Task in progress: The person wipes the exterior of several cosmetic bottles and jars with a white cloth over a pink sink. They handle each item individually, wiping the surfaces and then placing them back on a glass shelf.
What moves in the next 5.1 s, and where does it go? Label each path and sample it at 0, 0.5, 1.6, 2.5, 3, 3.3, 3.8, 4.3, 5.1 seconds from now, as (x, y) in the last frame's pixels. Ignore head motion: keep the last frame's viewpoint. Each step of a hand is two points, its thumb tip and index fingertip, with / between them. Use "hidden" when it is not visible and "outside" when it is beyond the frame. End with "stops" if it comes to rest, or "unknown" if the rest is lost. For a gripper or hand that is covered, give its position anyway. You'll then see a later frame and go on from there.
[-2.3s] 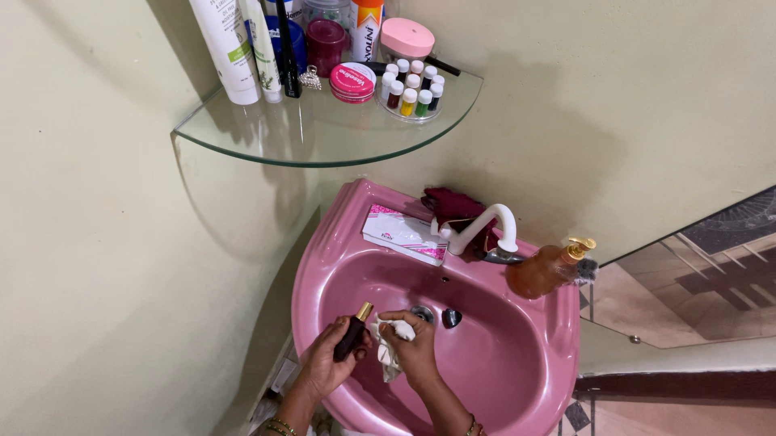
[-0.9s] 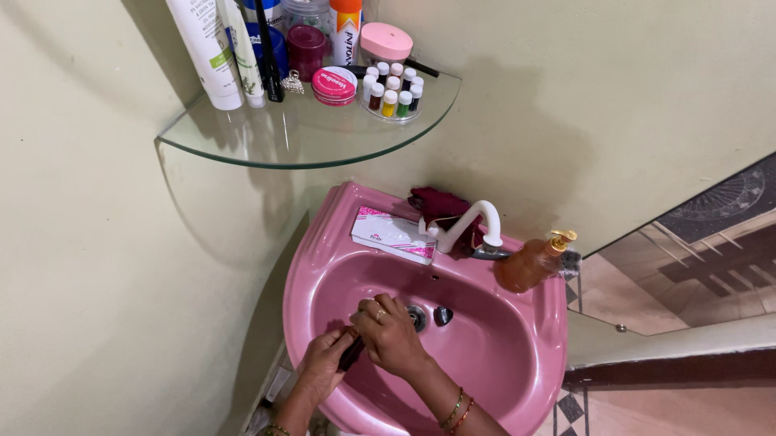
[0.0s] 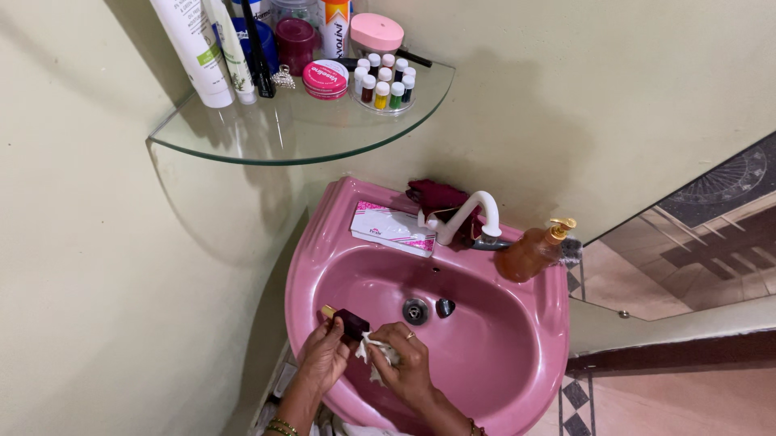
small dark bottle with gold cap: (347, 322) (347, 327) (349, 328) (355, 336) (348, 343) (349, 326) (344, 334) (345, 328) (342, 341)
white cloth: (377, 355) (382, 347) (377, 355) (396, 351) (348, 329) (343, 346) (376, 346) (342, 349) (343, 331)
right hand: (369, 346)/(371, 337) (371, 338)/(376, 333) (367, 355)/(369, 344) (385, 334)/(386, 327) (360, 345)/(351, 329) (347, 371)/(344, 356) (376, 325)/(372, 317) (349, 363)/(341, 351) (349, 343)/(344, 330)

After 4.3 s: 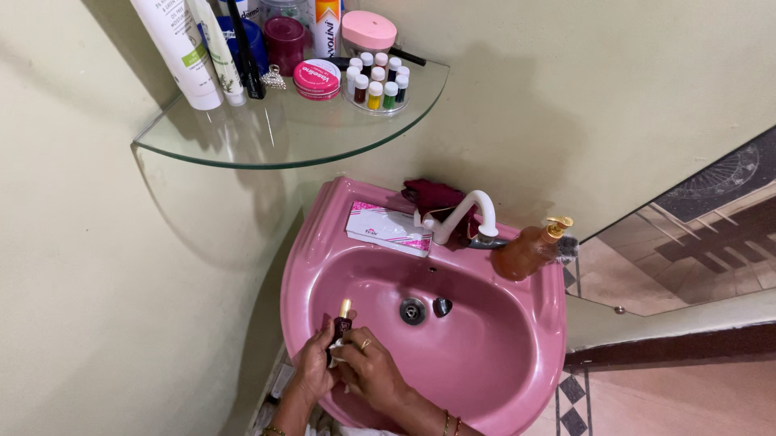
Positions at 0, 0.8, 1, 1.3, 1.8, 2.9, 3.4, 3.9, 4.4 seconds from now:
small dark bottle with gold cap: (341, 329) (338, 343) (344, 333) (346, 342) (346, 344) (346, 325) (348, 329) (356, 360) (367, 358)
white cloth: (337, 351) (338, 333) (334, 352) (346, 332) (355, 335) (336, 352) (337, 351) (372, 359) (397, 366)
left hand: (327, 323)/(352, 321) (330, 324)/(342, 322) (332, 324)/(343, 324) (338, 323)/(347, 322) (340, 321)/(352, 327) (333, 321)/(348, 326) (336, 323)/(351, 325) (361, 341)/(367, 339) (370, 357)/(370, 353)
right hand: (344, 365)/(336, 353) (344, 346)/(339, 332) (344, 372)/(334, 355) (352, 343)/(342, 325) (356, 336)/(351, 324) (341, 369)/(338, 354) (341, 374)/(339, 356) (365, 328)/(367, 326) (375, 334)/(374, 341)

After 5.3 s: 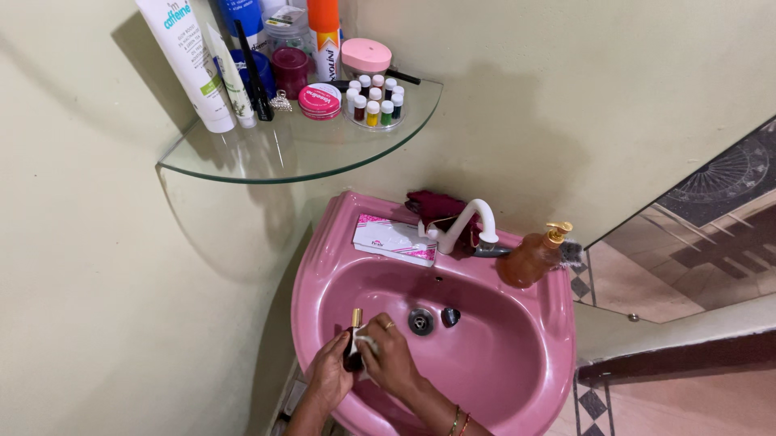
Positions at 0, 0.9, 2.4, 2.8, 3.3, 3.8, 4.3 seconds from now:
white cloth: (364, 343) (354, 337) (373, 348) (367, 356) (359, 367) (371, 362) (371, 336)
left hand: (344, 332)/(357, 329) (341, 332)/(360, 329) (356, 337)/(363, 319) (333, 322)/(361, 321) (344, 329)/(361, 323) (363, 343)/(361, 321) (360, 336)/(366, 321)
right hand: (360, 341)/(360, 337) (365, 347)/(358, 335) (368, 347)/(366, 337) (350, 372)/(350, 362) (355, 376)/(353, 365) (368, 364)/(366, 354) (371, 343)/(371, 332)

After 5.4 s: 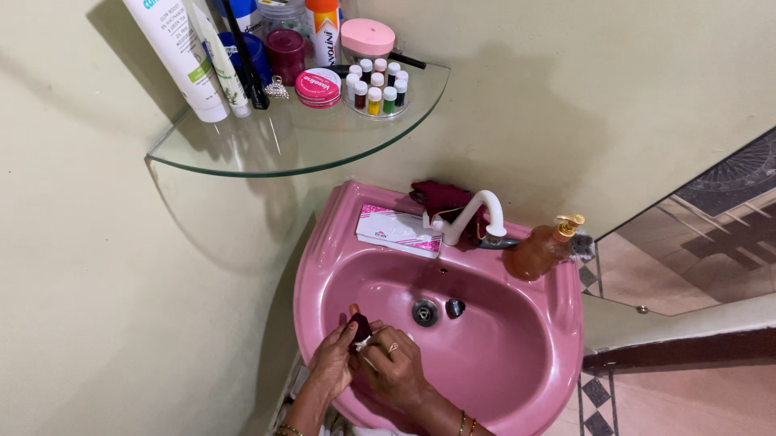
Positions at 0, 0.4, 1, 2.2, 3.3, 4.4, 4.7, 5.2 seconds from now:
small dark bottle with gold cap: (359, 328) (358, 328) (361, 329) (380, 352) (363, 325) (365, 323) (365, 325) (362, 330)
white cloth: (363, 348) (388, 343) (361, 340) (404, 357) (359, 356) (360, 353) (367, 349) (369, 349)
left hand: (354, 321)/(367, 318) (350, 328)/(360, 317) (352, 334)/(365, 323) (378, 351)/(387, 335) (349, 326)/(359, 322) (351, 330)/(362, 323) (360, 335)/(365, 321) (362, 341)/(366, 324)
right hand: (357, 354)/(365, 355) (381, 339)/(385, 332) (358, 345)/(360, 334) (380, 319)/(382, 333) (363, 330)/(361, 331) (360, 334)/(363, 321) (370, 323)/(363, 326) (370, 325)/(371, 325)

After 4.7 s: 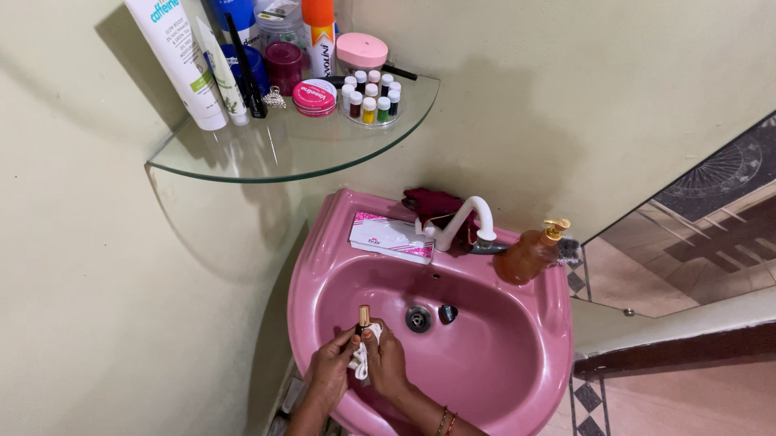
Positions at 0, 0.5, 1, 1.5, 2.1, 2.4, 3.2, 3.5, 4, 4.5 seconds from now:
small dark bottle with gold cap: (361, 329) (358, 335) (365, 337) (369, 350) (368, 341) (368, 342) (360, 338) (362, 338) (358, 336) (364, 335)
white cloth: (364, 354) (365, 353) (370, 353) (385, 344) (374, 336) (375, 337) (369, 338) (373, 337) stops
right hand: (366, 328)/(360, 330) (366, 330)/(368, 329) (370, 324)/(370, 333) (395, 316)/(399, 316) (378, 329)/(374, 319) (378, 328)/(371, 321) (371, 335)/(370, 318) (375, 324)/(368, 326) (373, 334)/(369, 326) (375, 329)/(373, 322)

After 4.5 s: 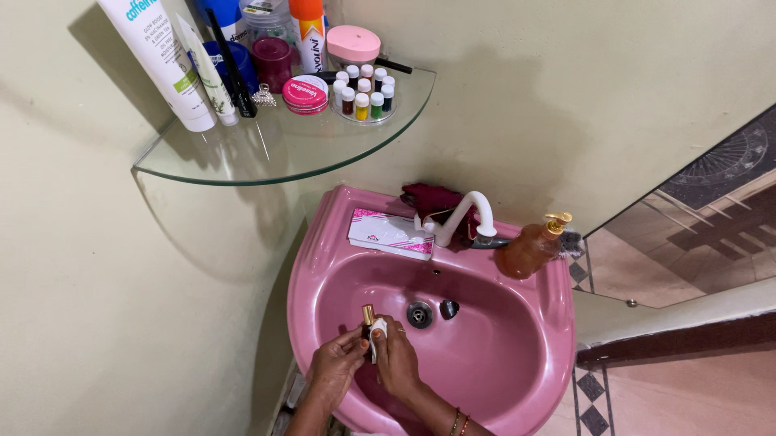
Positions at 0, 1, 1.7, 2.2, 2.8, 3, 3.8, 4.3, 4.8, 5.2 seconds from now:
right hand: (377, 326)/(375, 319) (381, 320)/(376, 327) (377, 327)/(370, 327) (372, 329)/(373, 325) (371, 334)/(372, 324) (373, 331)/(374, 333) (372, 332)/(375, 338) (370, 333)/(375, 337) (370, 340)/(379, 341) (379, 332)/(372, 335)

